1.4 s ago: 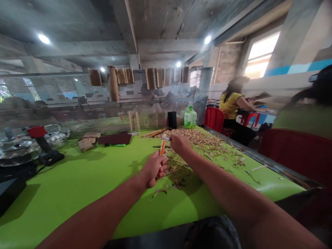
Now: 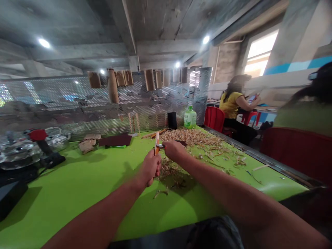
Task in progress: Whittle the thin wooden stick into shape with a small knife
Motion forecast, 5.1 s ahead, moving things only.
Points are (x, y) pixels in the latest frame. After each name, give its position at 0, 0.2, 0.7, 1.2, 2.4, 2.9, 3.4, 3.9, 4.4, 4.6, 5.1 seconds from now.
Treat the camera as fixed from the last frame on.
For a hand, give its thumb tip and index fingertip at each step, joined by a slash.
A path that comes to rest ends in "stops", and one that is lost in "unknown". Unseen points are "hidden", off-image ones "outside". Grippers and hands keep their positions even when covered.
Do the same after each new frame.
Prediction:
thin wooden stick: (157, 148) (156, 148) (169, 153) (155, 148) (158, 149) (159, 150) (160, 152) (181, 163) (160, 149) stops
small knife: (163, 146) (162, 148) (184, 136) (162, 146) (165, 146) (165, 145) (167, 143) (167, 141) (167, 140) (163, 147) (163, 146)
left hand: (163, 155)/(161, 156) (162, 155)/(161, 155) (170, 160)/(171, 157) (160, 154)/(160, 153) (163, 156)/(162, 156) (164, 158)/(164, 156) (166, 159)/(166, 155) (178, 167)/(179, 163) (165, 155)/(164, 152) (163, 155)/(163, 154) (164, 157)/(163, 157)
right hand: (167, 147)/(165, 149) (165, 147)/(164, 149) (184, 138)/(182, 137) (166, 147)/(163, 149) (167, 146)/(166, 147) (168, 144)/(167, 146) (170, 143)/(169, 144) unknown

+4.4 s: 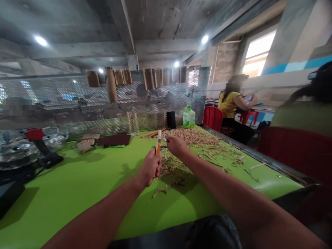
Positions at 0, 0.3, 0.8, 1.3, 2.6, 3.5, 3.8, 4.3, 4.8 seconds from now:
thin wooden stick: (158, 148) (156, 148) (157, 149) (178, 162) (166, 147) (153, 144) (154, 144) (154, 145) (160, 148)
small knife: (166, 140) (162, 146) (162, 145) (182, 133) (181, 132) (160, 147) (160, 146) (159, 147) (163, 143)
left hand: (163, 154)/(163, 151) (162, 154)/(161, 153) (162, 156)/(162, 156) (178, 167)/(179, 164) (169, 156)/(172, 155) (159, 151)/(158, 151) (161, 150)/(159, 151) (161, 150)/(159, 151) (167, 157)/(167, 154)
right hand: (168, 142)/(165, 141) (164, 146)/(163, 147) (166, 144)/(165, 146) (183, 136)/(182, 138) (184, 135)/(182, 135) (163, 148)/(162, 149) stops

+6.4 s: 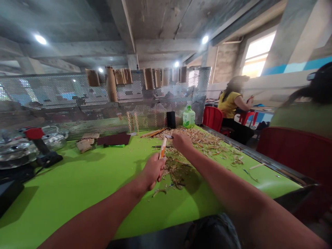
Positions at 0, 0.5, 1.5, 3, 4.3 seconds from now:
thin wooden stick: (162, 151) (156, 147) (153, 143) hidden (156, 146)
small knife: (171, 137) (174, 136) (159, 147) (162, 146) (162, 145)
left hand: (166, 157)/(166, 157) (160, 152)/(160, 151) (159, 149)/(157, 150) unknown
right hand: (172, 139)/(170, 140) (175, 138)/(173, 138) (162, 147)/(161, 149) (165, 146)/(164, 147) (165, 145)/(164, 146)

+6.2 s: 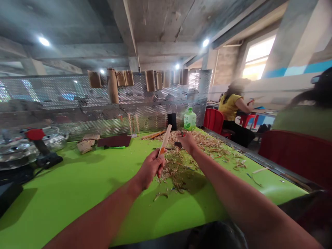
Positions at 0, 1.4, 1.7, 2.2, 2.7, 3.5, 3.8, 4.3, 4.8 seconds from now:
thin wooden stick: (163, 147) (142, 143) (140, 143) (149, 142) (152, 146) (156, 146) (157, 148) (155, 146) (153, 146)
small knife: (180, 136) (169, 144) (163, 150) (166, 146) (157, 150) (160, 148) (162, 145) (167, 141) (158, 150)
left hand: (166, 156)/(168, 153) (149, 143)/(144, 139) (149, 145)/(148, 147) (154, 150)/(153, 144) (157, 155)/(156, 154) (160, 155)/(157, 155) (161, 156)/(159, 156) (161, 155)/(158, 155) (159, 155)/(157, 155)
right hand: (176, 134)/(176, 136) (160, 149)/(164, 147) (154, 156)/(158, 157) (158, 148)/(160, 153) (162, 151)/(160, 153) (164, 147)/(163, 149) (166, 143)/(166, 144) (169, 143)/(165, 140) (162, 150)/(161, 152)

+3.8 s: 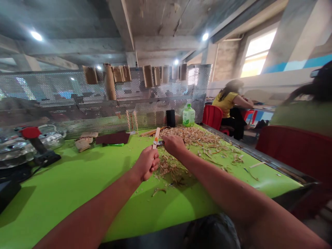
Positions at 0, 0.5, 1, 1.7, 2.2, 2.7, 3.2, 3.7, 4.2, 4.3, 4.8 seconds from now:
small knife: (161, 142) (166, 137) (157, 146) (163, 140) (171, 133) (157, 146) (166, 136) (162, 141) (159, 144) (160, 144) (163, 140)
left hand: (160, 153)/(158, 152) (159, 151)/(156, 151) (158, 151)/(155, 151) (160, 153)/(158, 151) (161, 153)/(158, 153) (157, 151)/(156, 150) (166, 157)/(165, 155) (159, 150)/(156, 153) (159, 150)/(158, 151) (160, 150)/(159, 152) (162, 151)/(160, 152)
right hand: (165, 139)/(165, 141) (168, 139)/(164, 137) (161, 146)/(160, 148) (164, 140)/(164, 140) (174, 137)/(171, 134) (161, 147)/(159, 148) (172, 138)/(170, 139) (165, 142)/(162, 140) (164, 144)/(162, 146) (165, 143)/(163, 144) (166, 139)/(165, 140)

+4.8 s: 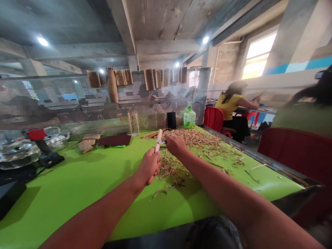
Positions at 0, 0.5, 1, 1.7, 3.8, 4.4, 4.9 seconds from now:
thin wooden stick: (158, 146) (159, 146) (154, 147) (155, 145) (177, 154) (156, 148) (177, 159)
small knife: (164, 142) (180, 130) (165, 142) (162, 144) (185, 131) (162, 146) (178, 130)
left hand: (163, 152)/(161, 153) (164, 153)/(164, 149) (159, 152)/(157, 151) (161, 152)/(160, 153) (180, 166)/(181, 165) (163, 153)/(161, 155) (180, 168)/(179, 168)
right hand: (167, 141)/(166, 141) (182, 135)/(180, 133) (165, 144)/(162, 142) (166, 144)/(165, 144) (187, 136)/(185, 137) (165, 145)/(164, 147) (182, 138)/(180, 139)

